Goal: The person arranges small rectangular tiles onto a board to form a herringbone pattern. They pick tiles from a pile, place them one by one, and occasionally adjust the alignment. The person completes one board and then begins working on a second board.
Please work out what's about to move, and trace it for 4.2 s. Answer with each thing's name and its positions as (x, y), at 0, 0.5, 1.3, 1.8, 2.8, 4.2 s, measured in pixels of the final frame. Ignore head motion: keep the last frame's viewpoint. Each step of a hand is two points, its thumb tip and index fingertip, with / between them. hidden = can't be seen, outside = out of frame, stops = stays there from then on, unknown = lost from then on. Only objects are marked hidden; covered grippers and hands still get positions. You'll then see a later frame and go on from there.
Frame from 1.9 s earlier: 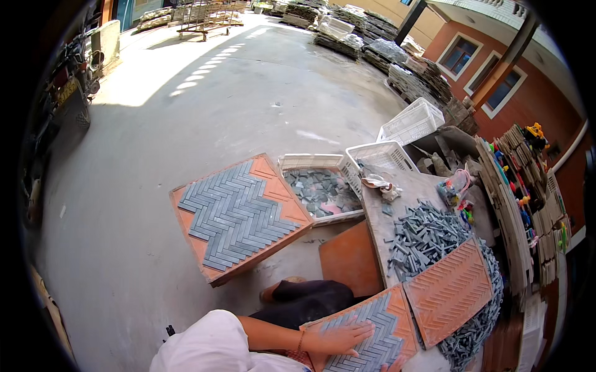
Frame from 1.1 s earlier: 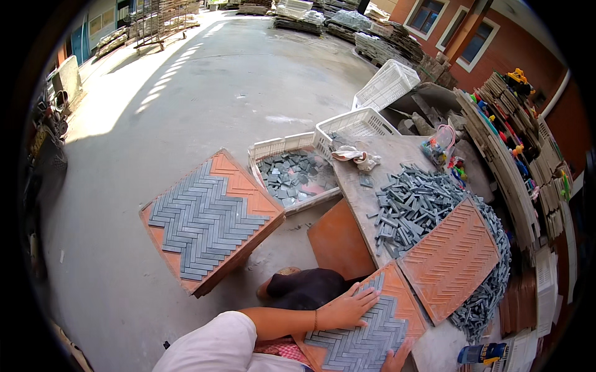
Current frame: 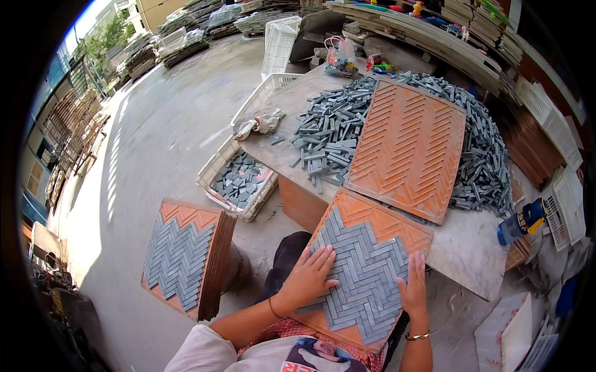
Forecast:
orange board filled with grey herringbone tiles: (359, 272) (361, 269) (354, 271) (355, 269) (358, 270) (311, 273)
left hand: (335, 284)/(335, 253) (321, 286)/(319, 256) (338, 229)/(339, 204) (334, 247)/(334, 219) (312, 266)/(313, 259) (244, 292)/(258, 286)
right hand: (396, 278)/(413, 256) (410, 279)/(421, 259) (417, 298)/(405, 291) (416, 300)/(406, 294) (394, 319)/(389, 312) (320, 350)/(315, 346)

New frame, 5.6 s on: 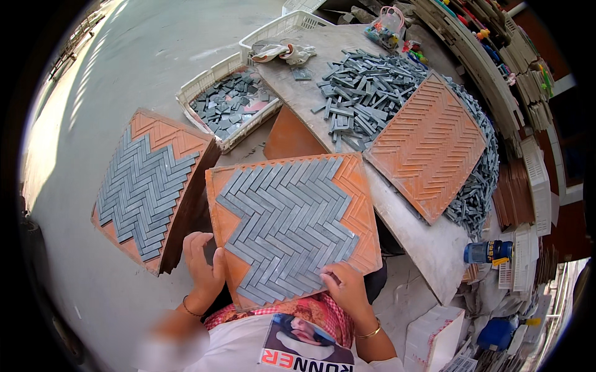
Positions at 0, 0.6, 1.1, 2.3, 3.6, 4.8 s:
left hand: (222, 249)/(215, 233) (271, 278)/(271, 244) (262, 280)/(264, 253) (261, 272)/(263, 250) (280, 269)/(280, 232) (218, 254)/(205, 227)
right hand: (322, 276)/(324, 271) (309, 280)/(310, 274) (287, 257)/(290, 250) (291, 270)/(290, 266) (314, 244)/(314, 236) (374, 239)/(378, 235)

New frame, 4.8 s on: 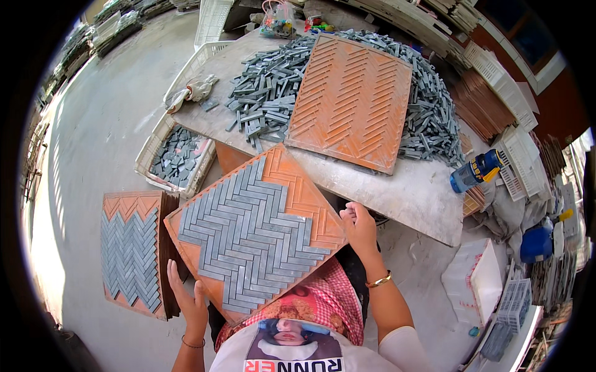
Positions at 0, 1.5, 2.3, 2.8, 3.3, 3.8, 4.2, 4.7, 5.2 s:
orange board filled with grey herringbone tiles: (254, 234) (155, 258) (139, 258) (139, 255) (132, 259) (126, 242) stops
orange herringbone-grooved template board: (351, 102) (351, 102) (351, 102) (351, 102) (351, 102) (352, 102) (349, 103) (365, 123) (315, 240)
left hand: (201, 284)/(184, 266) (144, 312)/(148, 309) (151, 316)/(160, 323) (141, 320)/(143, 313) (129, 312)/(134, 306) (109, 295)/(104, 298) (124, 264)/(116, 261) (193, 228)/(201, 212) (216, 245)/(224, 236)
right hand: (336, 215)/(341, 209) (194, 205)/(191, 204) (149, 187)/(153, 187) (157, 186)/(162, 186) (155, 203)/(157, 193) (333, 157)/(327, 155) (348, 154)/(340, 162) (383, 171)/(382, 167) (368, 239)/(356, 234)

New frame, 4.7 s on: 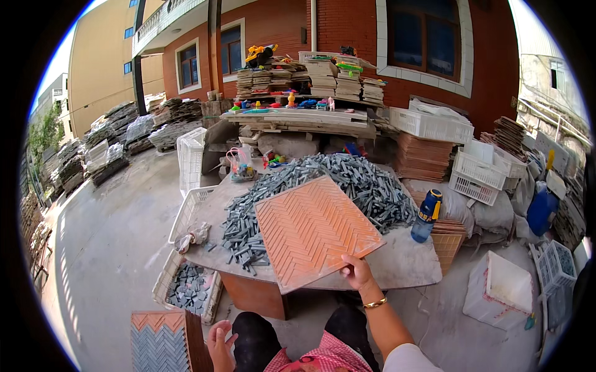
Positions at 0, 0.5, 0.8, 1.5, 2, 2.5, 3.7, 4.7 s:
orange herringbone-grooved template board: (315, 231) (309, 323) (310, 318) (312, 305) stops
bunch of small grey rectangular tiles: hidden hidden hidden hidden (311, 190) (304, 205) (301, 228) (303, 268)
left hand: (218, 327)/(222, 319) (238, 344)/(244, 338) (249, 347)/(252, 342) (277, 221)/(262, 196) (299, 185)/(289, 177) (303, 203)/(297, 191) (295, 219)/(285, 202) (300, 267)/(298, 254)
right hand: (344, 257)/(343, 254) (361, 310)/(353, 311) (361, 309)/(370, 315) (330, 209)/(333, 174) (322, 204)/(319, 176) (306, 212)/(313, 191) (306, 219)/(313, 205) (306, 272)/(307, 253)

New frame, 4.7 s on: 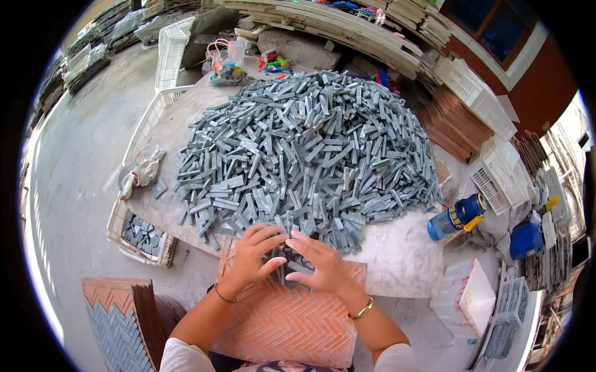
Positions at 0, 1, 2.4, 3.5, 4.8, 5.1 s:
orange herringbone-grooved template board: (289, 307) (289, 307) (286, 311) (285, 304) (281, 284) (286, 314)
bunch of small grey rectangular tiles: (289, 256) (290, 284) (280, 308) (291, 301) (284, 276) (278, 303)
left hand: (284, 253)/(284, 230) (263, 306)/(262, 297) (229, 324)/(227, 304) (247, 285)/(230, 259) (219, 334)/(239, 313) (216, 328)/(232, 309)
right hand: (292, 262)/(299, 233) (296, 320)/(306, 289) (306, 348)/(314, 327) (360, 328)/(353, 327) (345, 335)/(340, 315) (398, 365)/(363, 326)

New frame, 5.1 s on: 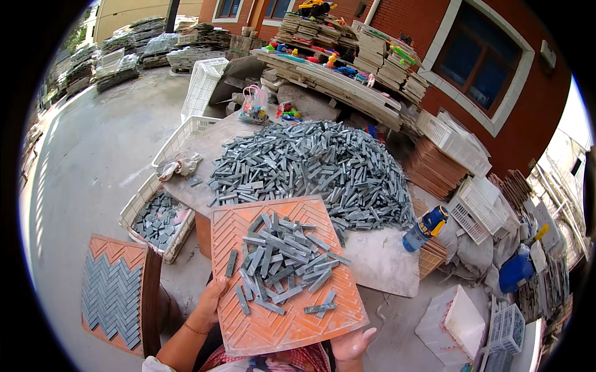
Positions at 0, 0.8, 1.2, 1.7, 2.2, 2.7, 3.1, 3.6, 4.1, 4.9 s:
orange herringbone-grooved template board: (283, 274) (277, 292) (277, 293) (277, 293) (277, 293) (277, 293) (277, 293) (277, 293) (280, 295) (274, 295)
bunch of small grey rectangular tiles: (279, 260) (283, 285) (284, 282) (284, 282) (284, 282) (284, 282) (284, 282) (283, 285) (287, 283) (279, 285)
small grey rectangular tile: hidden hidden (291, 333) (320, 334) (310, 335) (309, 335) (312, 335) (312, 337) (312, 335) (306, 334)
small grey rectangular tile: hidden hidden hidden (293, 333) (264, 325) (250, 323) (236, 321) (236, 325) (237, 322) (227, 324)
left hand: (223, 278)/(238, 273) (225, 271)/(233, 276) (268, 332)/(269, 327) (285, 338)/(289, 327) (255, 329)/(257, 320) (242, 327)/(245, 316) (223, 318)/(217, 300) (220, 303)/(221, 309) (220, 302)/(222, 308) (214, 302)/(214, 310)
right hand: (378, 329)/(346, 299) (323, 335)/(323, 340) (299, 341)/(302, 332) (327, 339)/(328, 333) (316, 341)/(318, 335) (316, 340)/(318, 333) (315, 341)/(326, 326) (326, 330)/(330, 322) (326, 329)/(332, 320) (320, 240)/(338, 225)

